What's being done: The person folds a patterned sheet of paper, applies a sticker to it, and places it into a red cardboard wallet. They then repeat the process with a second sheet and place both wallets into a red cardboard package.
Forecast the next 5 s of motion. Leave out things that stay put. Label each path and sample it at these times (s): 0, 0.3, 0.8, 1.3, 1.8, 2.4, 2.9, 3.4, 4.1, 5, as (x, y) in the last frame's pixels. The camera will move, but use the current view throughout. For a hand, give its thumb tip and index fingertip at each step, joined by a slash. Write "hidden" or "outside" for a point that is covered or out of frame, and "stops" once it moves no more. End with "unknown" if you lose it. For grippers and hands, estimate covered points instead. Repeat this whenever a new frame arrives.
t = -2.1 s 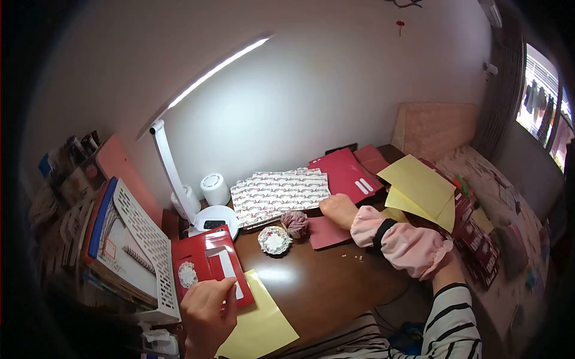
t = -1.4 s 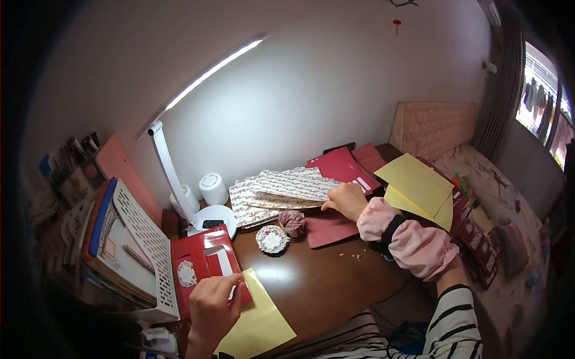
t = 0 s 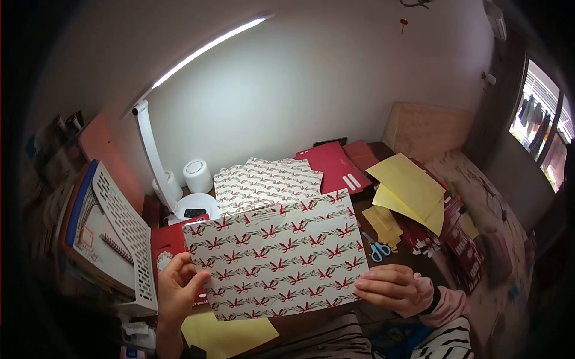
bow-patterned paper sheet: (277, 258) (274, 242) (318, 300) (307, 301) (289, 304) (288, 304) (291, 304) (296, 306) stops
left hand: (205, 274)/(200, 258) (198, 279)/(191, 268) (262, 324)/(267, 326) (276, 328)/(284, 324) (265, 328)/(272, 324) (267, 325)/(263, 304) (274, 334)/(270, 298) (297, 340)/(278, 293) (302, 335)/(281, 295) (296, 337)/(280, 297)
right hand: (367, 294)/(355, 289) (369, 256)/(360, 242) (368, 260)/(349, 267) (342, 289)/(324, 270) (293, 322)/(297, 289) (296, 319)/(290, 290) (291, 317)/(288, 285) (289, 320)/(286, 285) stops

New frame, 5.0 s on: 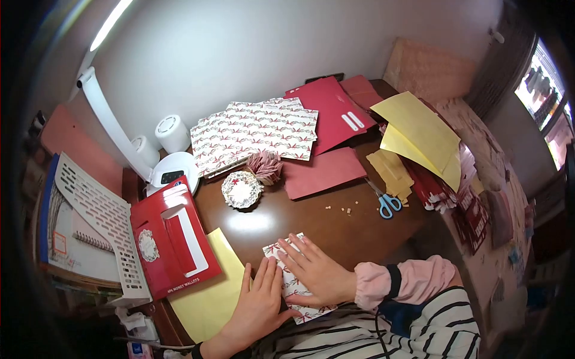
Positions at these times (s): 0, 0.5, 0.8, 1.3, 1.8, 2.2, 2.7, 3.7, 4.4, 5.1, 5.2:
left hand: (297, 313)/(275, 268) (297, 314)/(283, 271) (296, 316)/(290, 276) unknown
right hand: (286, 300)/(280, 253) (296, 309)/(293, 266) (323, 299)/(309, 273) (352, 210)/(351, 206) (352, 211)/(351, 206) (316, 275)/(309, 266) (302, 294)/(294, 282) (345, 223)/(342, 219) (314, 279)/(309, 270) (301, 300)/(292, 291) (301, 300)/(292, 292)

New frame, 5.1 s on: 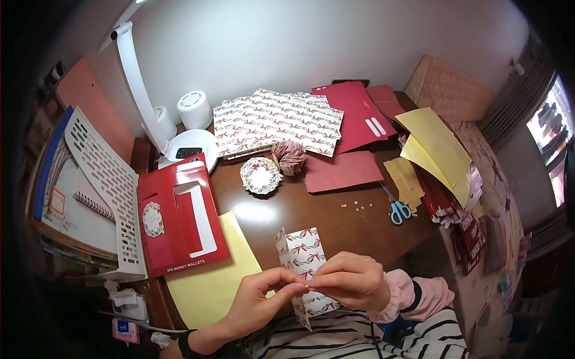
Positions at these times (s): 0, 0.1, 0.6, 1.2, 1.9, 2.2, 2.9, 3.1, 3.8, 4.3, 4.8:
bow-patterned paper sheet: (307, 273) (307, 273) (307, 273) (307, 273) (304, 272) (305, 272) (318, 282) stops
left hand: (298, 288)/(301, 285) (298, 289)/(301, 285) (299, 292)/(310, 275) (296, 291)/(310, 278) (284, 290)/(283, 263) (298, 295)/(292, 259) (300, 304)/(300, 276) (293, 296)/(295, 273) (285, 291)/(295, 273) (289, 292)/(296, 274) (292, 293)/(297, 274)
right hand: (315, 293)/(309, 282) (315, 292)/(309, 283) (319, 280)/(319, 271) (324, 279)/(318, 277) (309, 284)/(306, 273) (326, 250)/(322, 247) (321, 274)/(313, 262) (319, 274)/(310, 260) (318, 270)/(308, 261) (323, 280)/(313, 263) (315, 274)/(312, 268)

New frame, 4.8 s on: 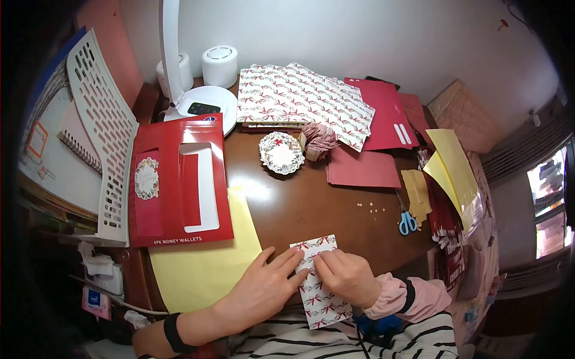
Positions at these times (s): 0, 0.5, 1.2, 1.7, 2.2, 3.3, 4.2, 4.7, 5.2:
right hand: (321, 272)/(321, 266) (328, 252)/(330, 244) (318, 267)/(321, 263) (338, 232)/(343, 227) (361, 181)/(357, 176) (347, 148)/(350, 145) (347, 274)/(341, 262) (331, 285)/(321, 268) (334, 287)/(331, 275)

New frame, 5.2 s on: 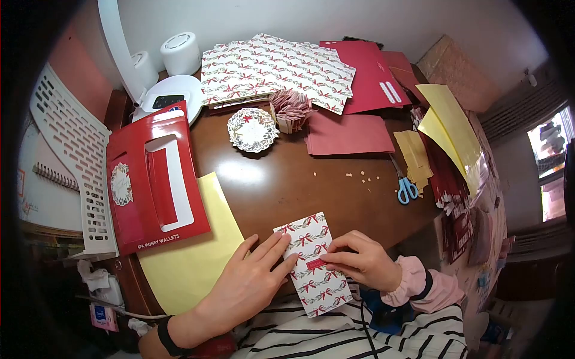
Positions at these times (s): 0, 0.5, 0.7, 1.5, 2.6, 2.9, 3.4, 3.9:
bow-patterned paper sheet: (313, 264) (318, 272) stops
red strip sticker: (319, 263) (321, 268) (325, 273) (330, 280) (331, 283) (334, 278) (311, 258) (308, 256)
right hand: (328, 271)/(323, 258) (335, 278)/(327, 266) (339, 279)/(328, 266) (346, 288)/(333, 277) (342, 293)/(334, 282) (345, 290)/(338, 279) (326, 267)/(321, 256) (322, 262)/(315, 253)

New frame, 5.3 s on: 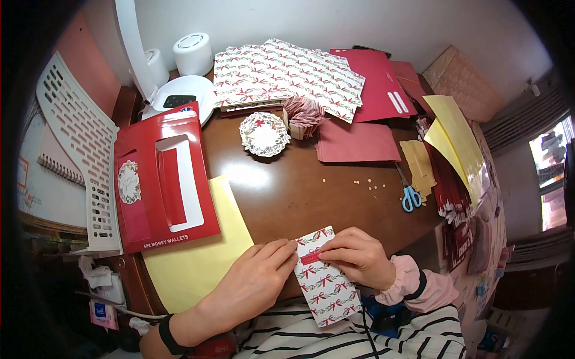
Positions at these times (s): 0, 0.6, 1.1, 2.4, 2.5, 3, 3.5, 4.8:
bow-patterned paper sheet: hidden (329, 276) (326, 275) (327, 306) (305, 326) (215, 314) (213, 341) (213, 341)
red strip sticker: (314, 257) (313, 257) (314, 256) (313, 243) (291, 249) hidden hidden hidden
red cardboard money wallet package: (164, 180) (164, 180) (164, 180) (155, 180) (156, 180) (153, 184) (123, 214) (123, 214)
bow-patterned paper sheet: (289, 78) (289, 78) (289, 78) (289, 78) (289, 78) (289, 78) (289, 78) (301, 12)
right hand: (326, 265)/(321, 255) (330, 276)/(319, 259) (329, 281)/(312, 261) (338, 313)/(322, 300) (325, 320)/(306, 308) (248, 312)/(219, 296) (283, 250)/(269, 230) (427, 111)/(427, 95)

